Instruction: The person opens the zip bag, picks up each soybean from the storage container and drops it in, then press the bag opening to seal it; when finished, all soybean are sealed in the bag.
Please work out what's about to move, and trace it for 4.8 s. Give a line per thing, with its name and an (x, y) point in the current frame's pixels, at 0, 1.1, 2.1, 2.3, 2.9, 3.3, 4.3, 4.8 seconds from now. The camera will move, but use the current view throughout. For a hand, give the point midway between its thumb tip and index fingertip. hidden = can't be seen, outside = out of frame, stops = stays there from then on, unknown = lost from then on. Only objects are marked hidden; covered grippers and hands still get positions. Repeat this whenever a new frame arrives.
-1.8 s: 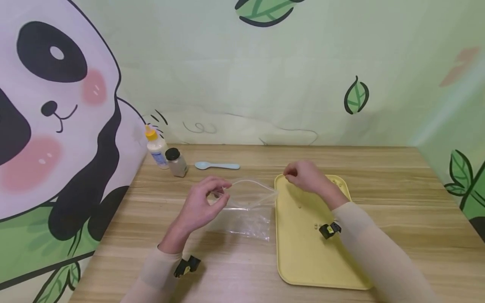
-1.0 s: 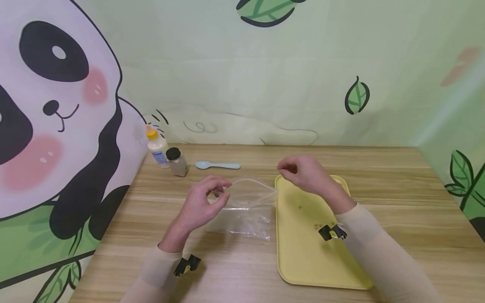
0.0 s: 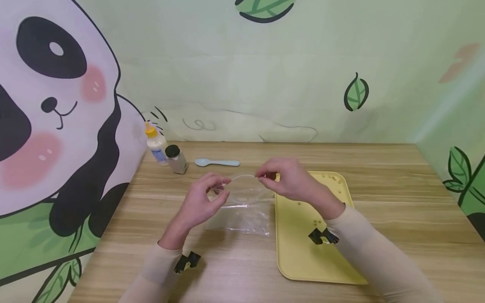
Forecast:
soybean: (299, 204) (299, 204) (299, 204) (299, 204) (298, 202) (298, 202) (299, 199) (301, 189)
right hand: (254, 177) (264, 174) (285, 186) (288, 191) (292, 198) (292, 200) (294, 195) (294, 186)

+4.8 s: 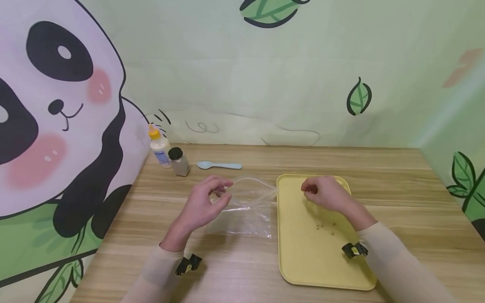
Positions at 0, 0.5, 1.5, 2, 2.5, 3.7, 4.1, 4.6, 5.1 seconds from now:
soybean: (303, 192) (300, 182) (272, 172) (258, 177) (258, 177) hidden hidden hidden hidden
right hand: (297, 189) (293, 182) (269, 172) (256, 176) (256, 177) (284, 177) (299, 185) (314, 199) (322, 210)

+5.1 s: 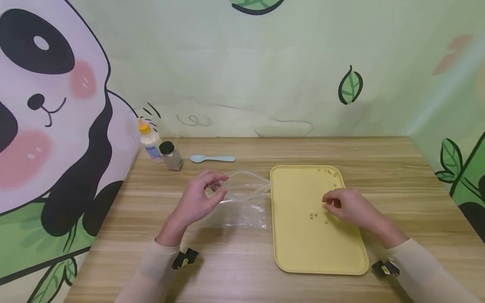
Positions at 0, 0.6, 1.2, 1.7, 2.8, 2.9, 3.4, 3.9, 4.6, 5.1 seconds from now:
soybean: (327, 213) (327, 213) (325, 213) (325, 212) (323, 201) (323, 200) (317, 190) (303, 182) (275, 173) (262, 173)
right hand: (315, 200) (316, 207) (316, 207) (316, 207) (314, 197) (314, 195) (309, 188) (296, 181) (271, 173) (259, 173)

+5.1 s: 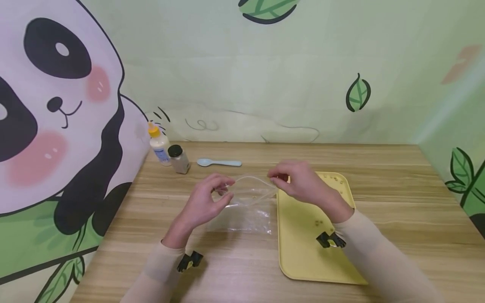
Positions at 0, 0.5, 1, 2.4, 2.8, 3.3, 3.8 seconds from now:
soybean: (269, 178) (257, 178) (259, 178) hidden hidden hidden hidden
right hand: (265, 178) (254, 178) (256, 178) (291, 188) (299, 196) (309, 207) (318, 215)

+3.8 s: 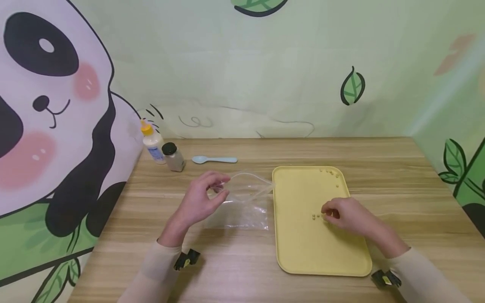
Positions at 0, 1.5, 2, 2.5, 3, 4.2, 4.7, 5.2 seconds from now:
soybean: (328, 223) (324, 220) (323, 215) (322, 209) (315, 197) (274, 179) (252, 182) (245, 181)
right hand: (314, 210) (316, 216) (314, 210) (314, 204) (307, 194) (270, 178) (250, 181) (243, 180)

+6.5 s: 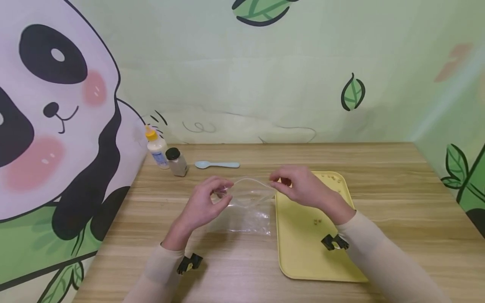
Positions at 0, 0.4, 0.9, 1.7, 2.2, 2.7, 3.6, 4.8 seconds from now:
right hand: (266, 181) (275, 184) (285, 189) (299, 200) (305, 205) (310, 210) (311, 215) (310, 211)

